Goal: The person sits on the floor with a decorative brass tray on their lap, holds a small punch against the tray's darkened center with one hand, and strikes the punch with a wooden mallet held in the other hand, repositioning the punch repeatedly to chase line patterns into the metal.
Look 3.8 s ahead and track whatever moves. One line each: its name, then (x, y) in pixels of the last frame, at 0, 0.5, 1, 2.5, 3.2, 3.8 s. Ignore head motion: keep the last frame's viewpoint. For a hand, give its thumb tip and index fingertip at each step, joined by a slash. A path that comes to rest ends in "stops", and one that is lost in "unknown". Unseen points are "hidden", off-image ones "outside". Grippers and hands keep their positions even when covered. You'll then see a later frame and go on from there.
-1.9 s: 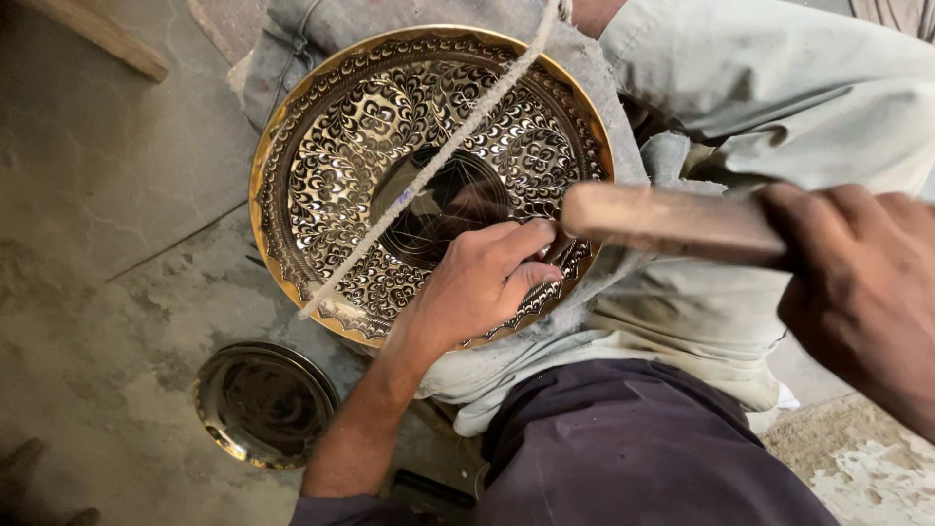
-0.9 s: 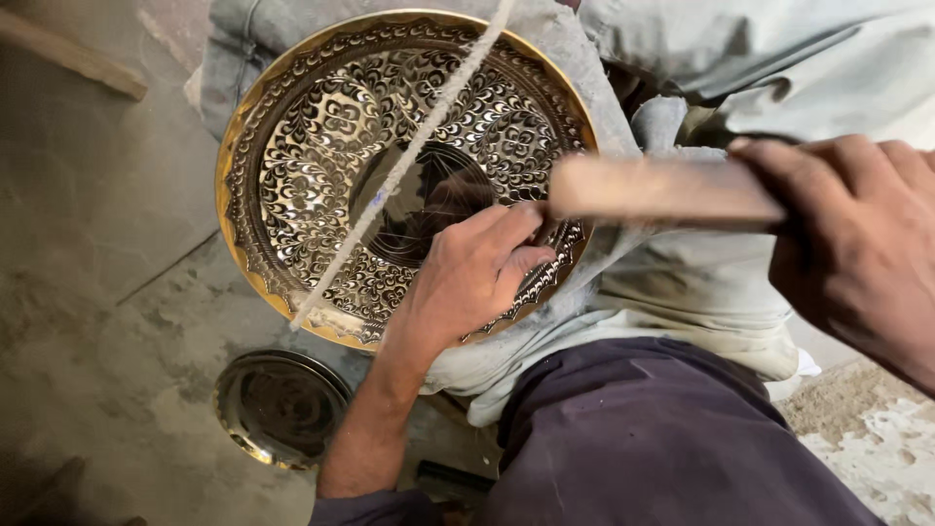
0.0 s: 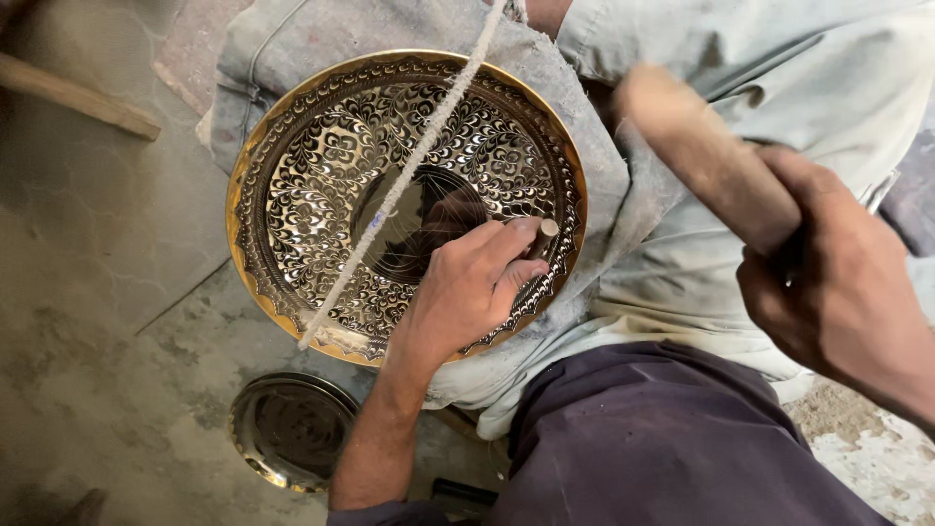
small metal punch: (542, 238) (546, 237) (546, 239) (523, 228) (530, 230) (534, 231)
wooden mallet: (716, 164) (677, 220) (676, 216) (640, 125) (712, 115) (652, 125)
left hand: (542, 267)/(538, 230) (541, 266)/(542, 229) (546, 266)/(547, 230) (538, 257)/(522, 220) (536, 261)/(525, 228) (538, 260)/(531, 220)
right hand: (776, 252)/(746, 160) (789, 265)/(749, 191) (796, 258)/(750, 182) (707, 169)/(689, 127) (696, 182)/(669, 111) (692, 185)/(654, 128)

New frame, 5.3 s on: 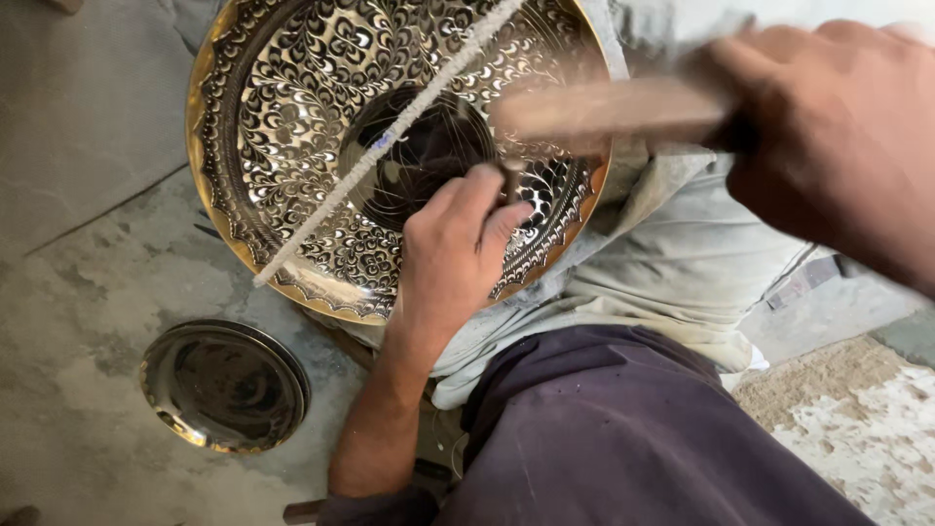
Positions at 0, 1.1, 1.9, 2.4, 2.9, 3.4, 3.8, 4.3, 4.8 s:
small metal punch: (507, 180) (531, 186) (536, 186) (535, 184) (534, 186) (468, 197) (507, 183) (513, 182) (520, 183)
wooden mallet: (628, 114) (666, 140) (793, 146) (669, 164) (654, 167) (602, 142) (660, 85) (669, 88) (765, 91)
left hand: (525, 204)/(508, 167) (539, 215)/(538, 165) (536, 214)/(538, 166) (533, 213)/(538, 167) (529, 209)/(531, 171) (512, 201)/(489, 175) (517, 206)/(505, 164) (524, 209)/(512, 161) (530, 215)/(521, 167)
right hand: (705, 112)/(689, 56) (737, 143)/(715, 121) (732, 206)/(754, 142) (743, 221)/(752, 162) (747, 190)/(753, 138) (725, 116)/(687, 71) (751, 117)/(716, 75) (722, 121)/(692, 99) (720, 129)/(696, 108)

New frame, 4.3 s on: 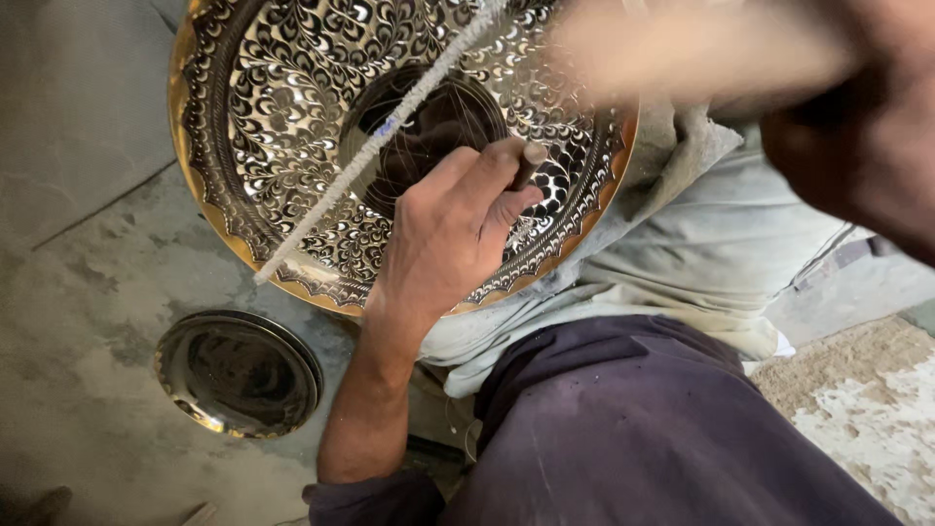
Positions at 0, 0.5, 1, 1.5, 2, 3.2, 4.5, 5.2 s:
small metal punch: (527, 164) (535, 164) (541, 166) (551, 164) (548, 167) (532, 152) (552, 155) (562, 151)
wooden mallet: (701, 53) (813, 53) (690, 112) (763, 91) (695, 137) (838, 79) (761, 92) (715, 118)
left hand: (539, 193)/(526, 141) (546, 199)/(536, 146) (547, 199)/(546, 144) (548, 194)/(547, 142) (547, 192)/(551, 140) (539, 184)/(528, 132) (543, 185)/(545, 141) (545, 186)/(555, 134)
right hand: (761, 89)/(728, 64) (757, 98)/(732, 75) (769, 114)/(744, 84) (804, 157)/(754, 94) (791, 163)/(745, 100) (783, 135)/(758, 96) (758, 142)/(745, 97) (767, 154)/(753, 99)

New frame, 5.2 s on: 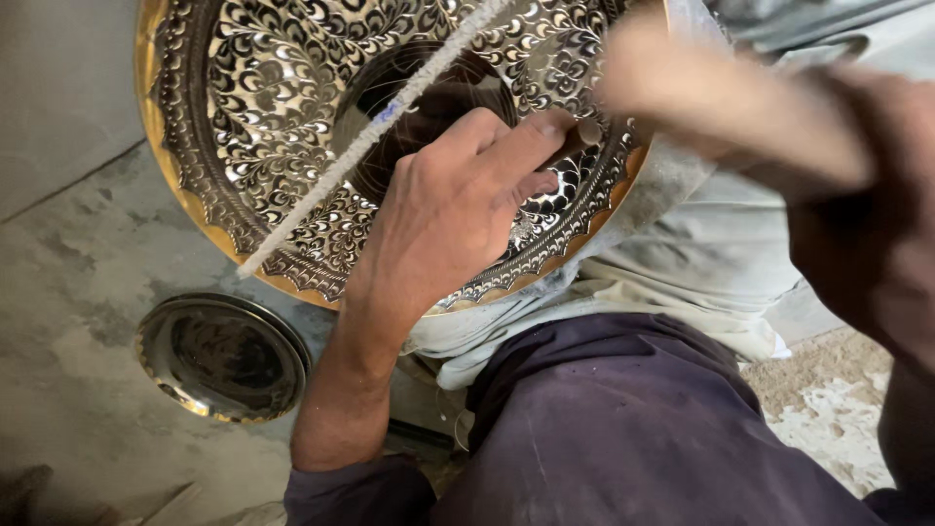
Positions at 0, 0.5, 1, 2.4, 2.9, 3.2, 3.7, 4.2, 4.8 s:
engraved brass tray: (402, 82) (402, 82) (402, 82) (402, 82) (402, 82) (402, 82) (402, 82) (413, 90) (444, 28)
small metal punch: (574, 140) (566, 121) (583, 123) (596, 135) (609, 138) (616, 136) (583, 124) (354, 335) (331, 224)
wooden mallet: (738, 110) (784, 53) (717, 99) (872, 130) (838, 169) (820, 160) (796, 130) outside outside
left hand: (554, 176)/(569, 121) (561, 165)/(560, 100) (565, 171)/(569, 107) (554, 171)/(585, 118) (558, 171)/(595, 118) (562, 171)/(598, 120) (554, 173)/(564, 120) (391, 328)/(374, 320) (380, 224)/(355, 215)
right hand: (789, 150)/(782, 91) (816, 120)/(824, 51) (833, 142)/(845, 72) (772, 194)/(831, 106) (752, 237)/(788, 154) (783, 261)/(803, 190) (805, 234)/(845, 179) (682, 56)/(665, 33) outside

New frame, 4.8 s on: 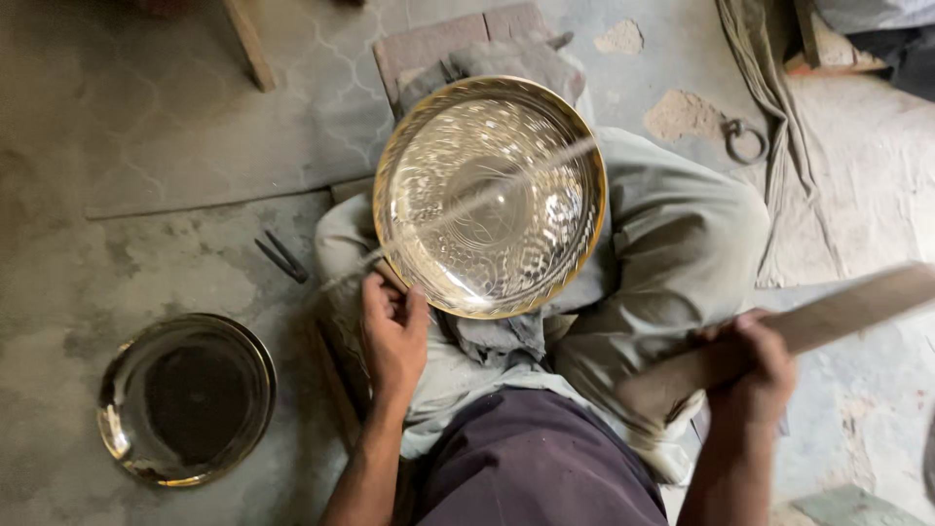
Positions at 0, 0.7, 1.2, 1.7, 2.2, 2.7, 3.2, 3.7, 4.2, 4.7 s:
engraved brass tray: (491, 197) (492, 200) (482, 202) (476, 210) (474, 217) (476, 200) (490, 203) stops
small metal punch: (387, 276) (373, 282) (336, 361) (296, 387) (356, 332) (346, 250) (410, 267) (522, 248) (528, 245) (532, 246)
wooden mallet: (782, 336) (755, 297) (652, 197) (555, 266) (747, 249) (628, 148) (689, 189) (651, 203) (661, 192) (690, 197)
left hand: (420, 285)/(403, 277) (401, 300)/(379, 282) (369, 363)/(346, 351) (323, 385)/(295, 374) (393, 335)/(372, 329) (374, 267)/(357, 250) (441, 270)/(421, 261) (531, 264)/(527, 230) stops
right hand: (764, 329)/(761, 321) (731, 279)/(728, 278) (611, 214)/(611, 199) (533, 297)/(526, 271) (709, 244)/(710, 237) (605, 168)/(594, 137) (660, 226)/(672, 195) (669, 251)/(675, 190) (667, 225)/(671, 184) (678, 236)/(668, 205)

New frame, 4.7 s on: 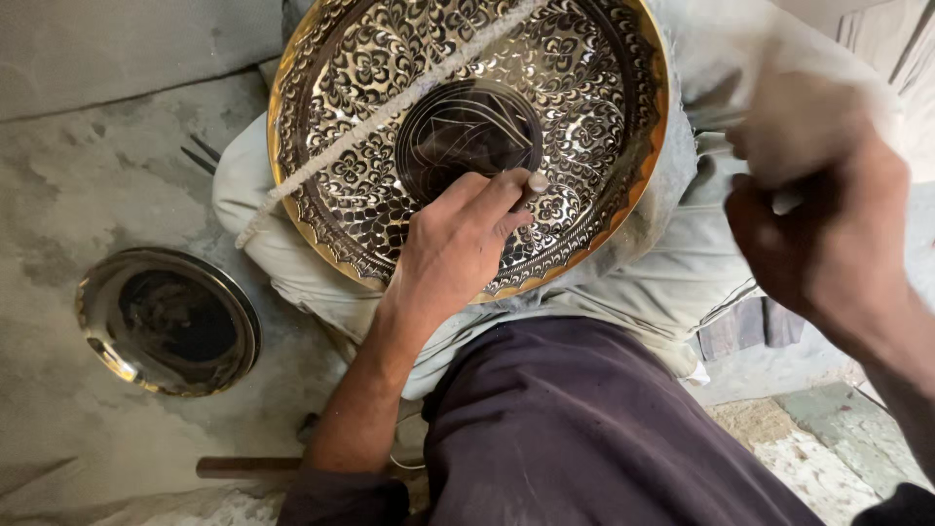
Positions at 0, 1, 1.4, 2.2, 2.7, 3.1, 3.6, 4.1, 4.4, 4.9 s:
small metal punch: (530, 191) (541, 191) (523, 187) (494, 190) (500, 193) (505, 186) (506, 193) (499, 185) (458, 211) (458, 201)
wooden mallet: (796, 124) (744, 142) (673, 150) (671, 109) (623, 146) (705, 92) (635, 146) (711, 116) (646, 135) (784, 59)
left hand: (531, 214)/(533, 172) (534, 215)/(539, 177) (524, 209)/(520, 176) (515, 200)/(499, 172) (514, 199)/(502, 170) (514, 197)/(504, 166) (515, 200)/(510, 165) (515, 201)/(504, 169) (487, 209)/(468, 198) (495, 205)/(472, 195)
right hand: (753, 183)/(755, 138) (763, 195)/(759, 149) (794, 180)/(770, 132) (730, 154)/(727, 71) (749, 155)/(734, 83) (769, 129)/(712, 89) (750, 151)/(746, 105) (719, 172)/(720, 102) (796, 163)/(772, 106) (729, 151)/(727, 99)

